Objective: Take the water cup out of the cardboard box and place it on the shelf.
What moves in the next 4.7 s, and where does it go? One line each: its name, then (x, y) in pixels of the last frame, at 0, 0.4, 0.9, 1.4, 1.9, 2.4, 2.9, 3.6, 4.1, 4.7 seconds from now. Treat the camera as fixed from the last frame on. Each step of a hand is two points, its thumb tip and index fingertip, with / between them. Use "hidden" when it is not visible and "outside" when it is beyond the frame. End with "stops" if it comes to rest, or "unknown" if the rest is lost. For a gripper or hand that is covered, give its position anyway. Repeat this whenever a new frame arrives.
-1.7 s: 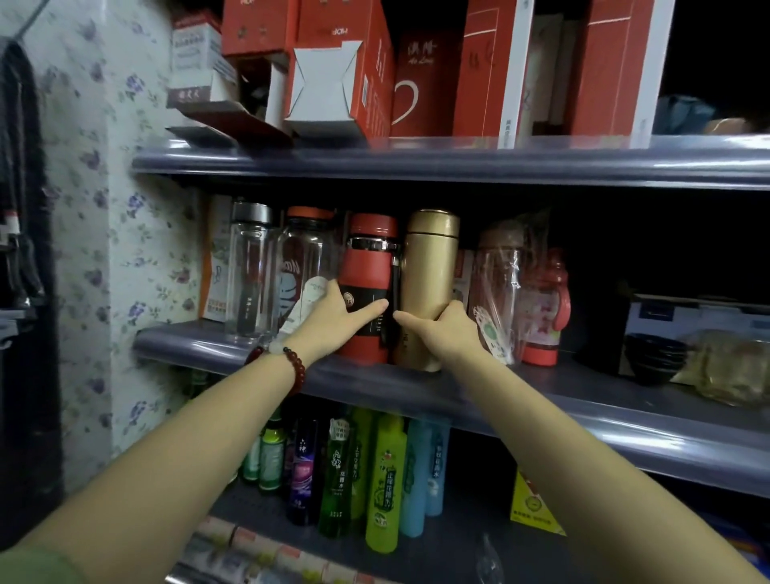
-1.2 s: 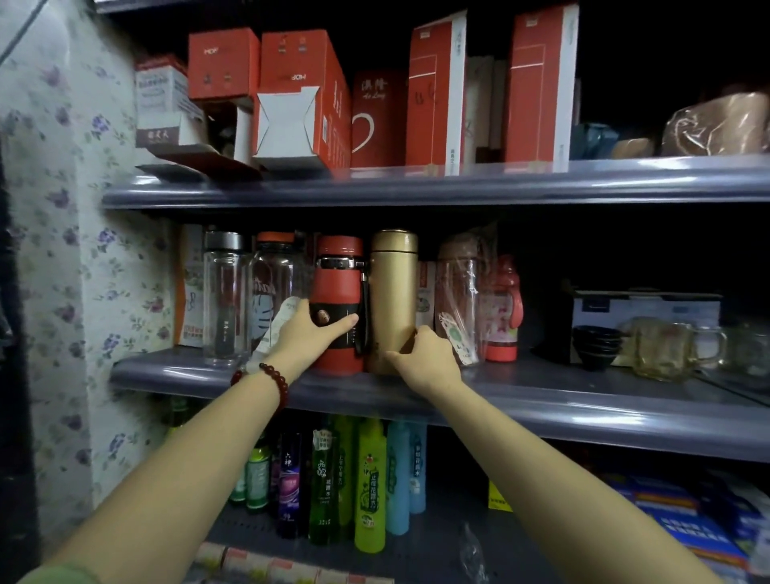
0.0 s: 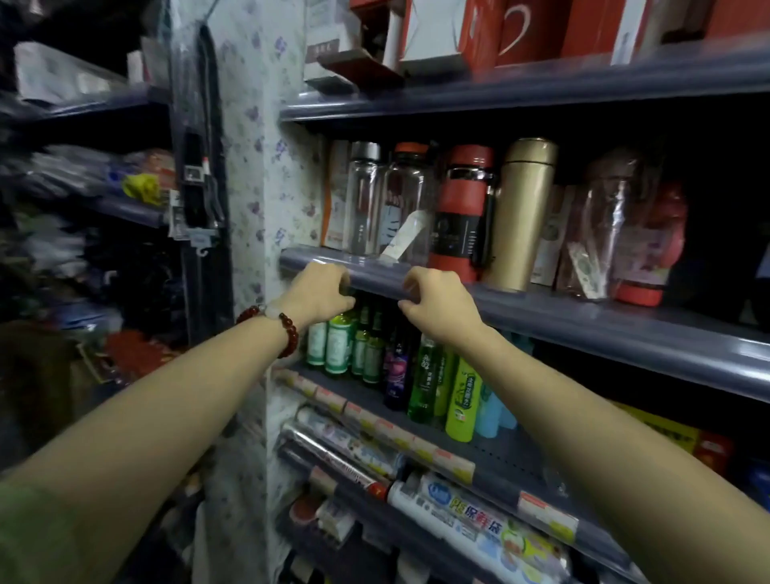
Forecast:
left hand: (354, 298)/(345, 287) (228, 404)/(212, 394) outside outside outside outside outside outside outside outside
right hand: (403, 299)/(406, 287) (304, 395)/(311, 391) outside outside outside outside outside outside outside outside

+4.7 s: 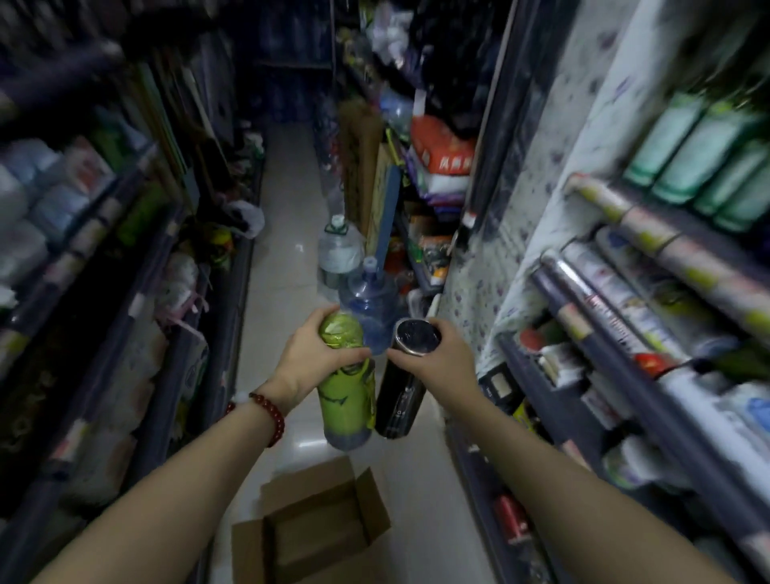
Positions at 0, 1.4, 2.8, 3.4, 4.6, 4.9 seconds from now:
green sport bottle: (345, 383) outside hidden hidden hidden hidden
dark navy thermos: (405, 377) outside hidden hidden hidden hidden
right hand: (388, 354)/(414, 329) outside unknown

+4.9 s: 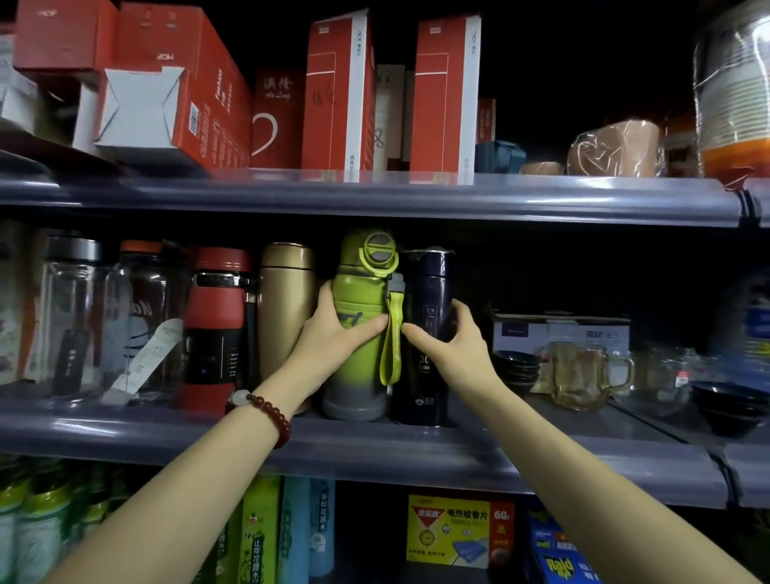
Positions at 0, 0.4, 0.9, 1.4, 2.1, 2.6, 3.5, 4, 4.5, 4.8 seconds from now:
left hand: (391, 320)/(356, 281) (402, 335)/(342, 270) (393, 356)/(348, 297) (401, 369)/(346, 329) (398, 381)/(352, 327) (398, 382)/(355, 326) (351, 424)/(322, 402) (240, 405)/(241, 407) (194, 375)/(182, 352) (227, 376)/(202, 344)
right hand: (400, 328)/(438, 297) (406, 334)/(449, 296) (409, 362)/(448, 308) (402, 374)/(442, 319) (412, 381)/(436, 338) (412, 382)/(441, 336) (428, 399)/(463, 417) (366, 392)/(380, 390) (259, 379)/(289, 365) (239, 369)/(310, 344)

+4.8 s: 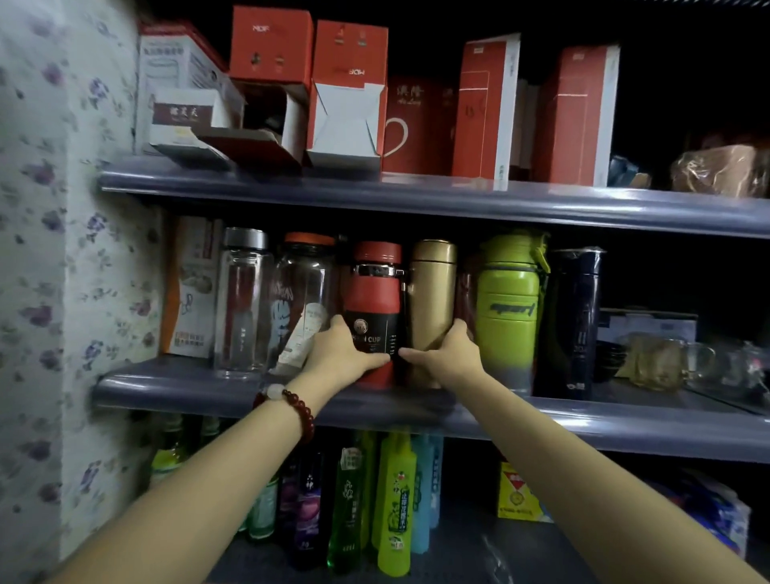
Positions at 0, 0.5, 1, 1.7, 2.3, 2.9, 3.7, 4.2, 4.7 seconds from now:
left hand: (390, 355)/(353, 327) (389, 361)/(354, 324) (392, 367)/(353, 330) (401, 371)/(353, 338) (380, 374)/(347, 350) (316, 367)/(304, 351) (230, 335)/(215, 320) (255, 344)/(232, 312) (252, 345)/(232, 312)
right hand: (398, 349)/(445, 330) (403, 364)/(435, 331) (399, 362)/(441, 326) (410, 363)/(446, 337) (425, 377)/(453, 361) (385, 368)/(391, 368) (282, 349)/(325, 327) (273, 346)/(336, 316) (273, 343)/(331, 322)

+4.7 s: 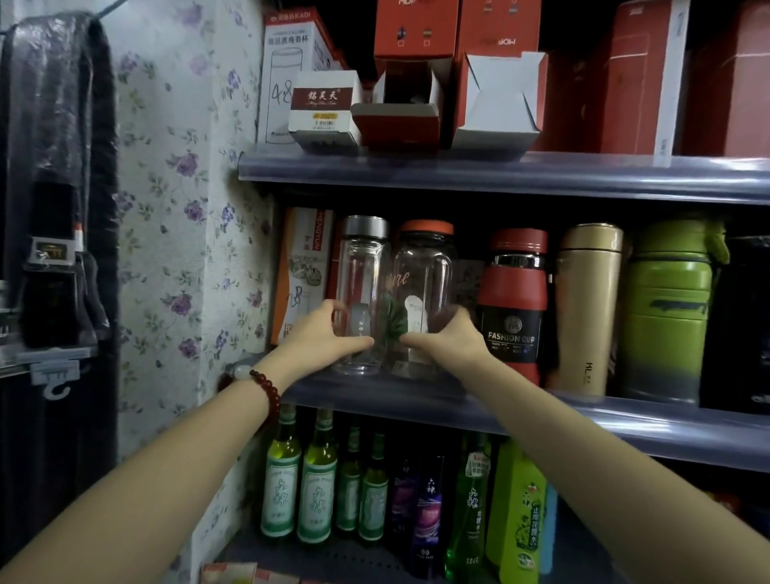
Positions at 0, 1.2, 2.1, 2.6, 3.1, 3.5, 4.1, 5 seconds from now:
left hand: (375, 338)/(347, 303) (380, 350)/(344, 307) (383, 351)/(347, 310) (389, 353)/(356, 315) (386, 352)/(352, 312) (371, 354)/(339, 340) (424, 367)/(406, 351) outside
right hand: (398, 337)/(447, 316) (388, 333)/(447, 316) (390, 336)/(451, 304) (403, 336)/(449, 314) (397, 334)/(450, 327) (430, 355)/(450, 351) (493, 384)/(489, 374) outside

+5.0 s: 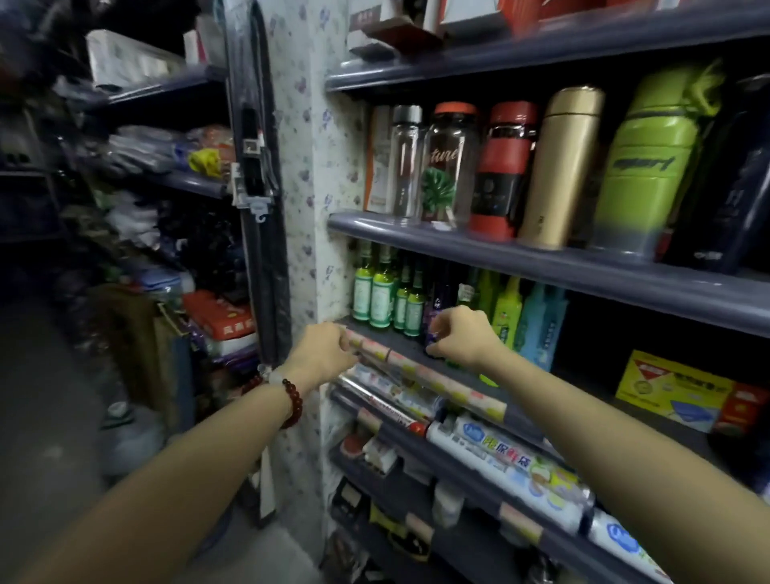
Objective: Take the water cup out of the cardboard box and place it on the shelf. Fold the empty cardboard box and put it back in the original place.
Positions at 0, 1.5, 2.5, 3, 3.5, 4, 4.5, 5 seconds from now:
left hand: (357, 356)/(348, 353) outside outside outside outside outside outside outside
right hand: (429, 347)/(432, 335) outside outside outside outside outside outside outside

